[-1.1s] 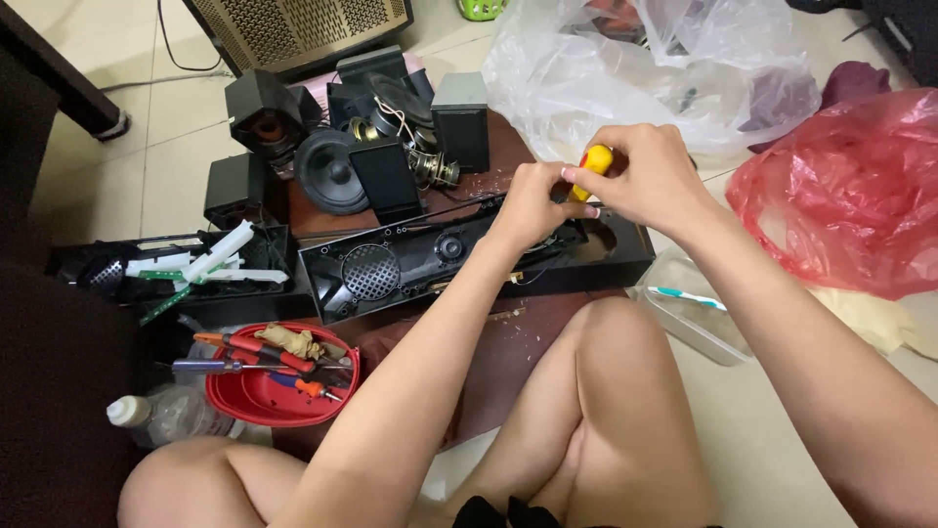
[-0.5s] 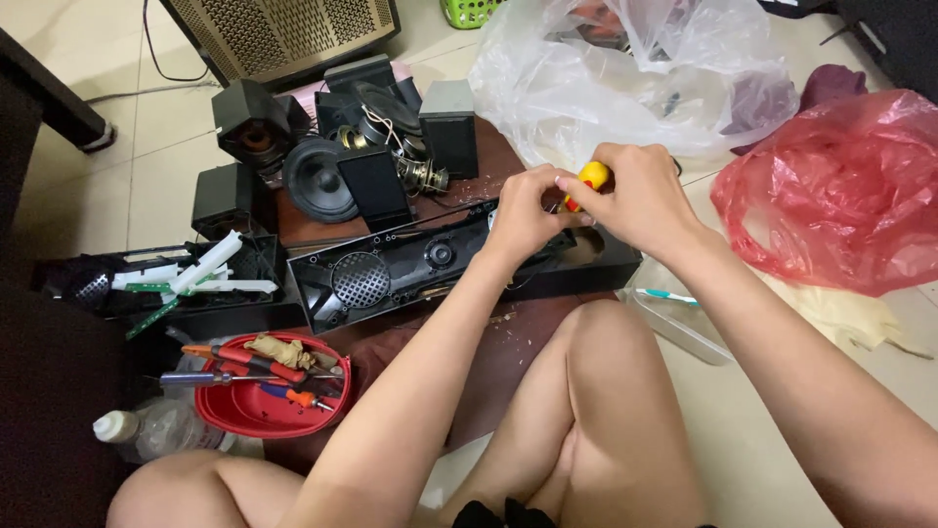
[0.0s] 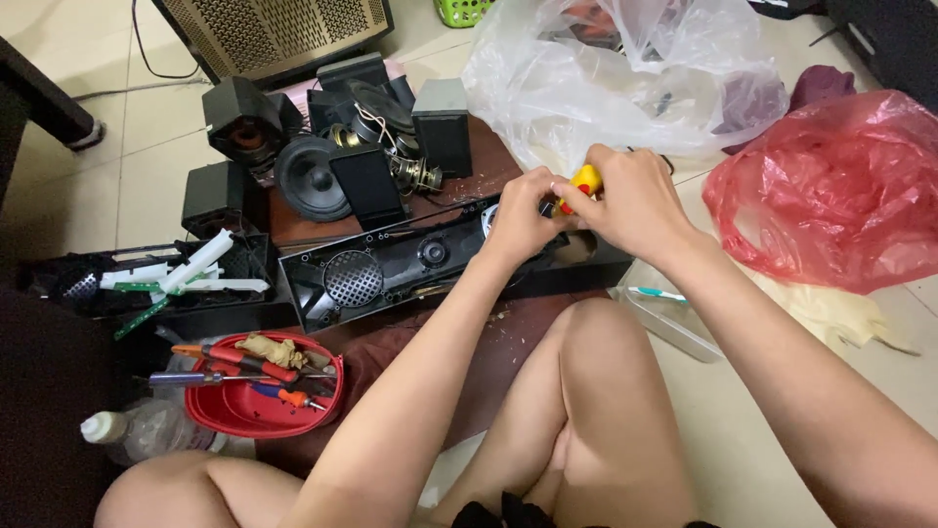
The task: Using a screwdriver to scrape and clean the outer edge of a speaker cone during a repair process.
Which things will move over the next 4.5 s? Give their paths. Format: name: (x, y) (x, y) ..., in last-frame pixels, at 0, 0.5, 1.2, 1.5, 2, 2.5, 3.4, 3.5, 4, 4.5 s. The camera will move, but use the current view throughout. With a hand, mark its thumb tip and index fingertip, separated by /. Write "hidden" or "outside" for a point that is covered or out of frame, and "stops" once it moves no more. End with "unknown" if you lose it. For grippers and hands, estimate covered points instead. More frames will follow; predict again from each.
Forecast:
yellow and red screwdriver: (577, 189) (581, 192) (513, 185) (491, 191) (464, 206) (459, 209) (461, 209) (460, 210) (462, 205) (416, 238)
left hand: (584, 226)/(573, 198) (590, 226)/(576, 200) (528, 190)/(508, 168) (504, 190)/(487, 172) (465, 196)/(451, 192) (462, 200)/(447, 196) (464, 201)/(448, 198) (463, 202)/(449, 197) (470, 196)/(453, 190) (423, 230)/(404, 220)
right hand: (568, 193)/(588, 181) (571, 194)/(581, 181) (591, 206)/(595, 191) (580, 236)/(579, 225) (584, 223)/(576, 220) (555, 203)/(552, 227) (546, 215)/(547, 232) (547, 215)/(547, 232) (571, 201)/(560, 219) (577, 218)/(567, 232)

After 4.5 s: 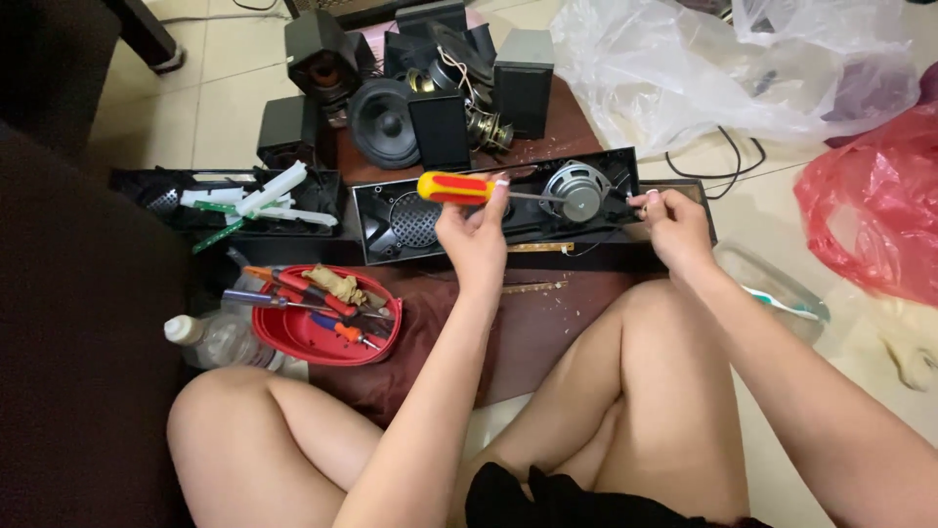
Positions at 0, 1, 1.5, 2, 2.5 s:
yellow and red screwdriver: (491, 192) (327, 279) (309, 321) (329, 315) (521, 278)
left hand: (500, 184)/(481, 173) (308, 273)/(309, 270) (281, 313)/(294, 306) (304, 307)/(315, 299) (534, 294)/(527, 270)
right hand: (652, 194)/(638, 208) (532, 222)/(547, 228) (397, 282)/(401, 295) (426, 287)/(425, 284) (622, 252)/(610, 263)

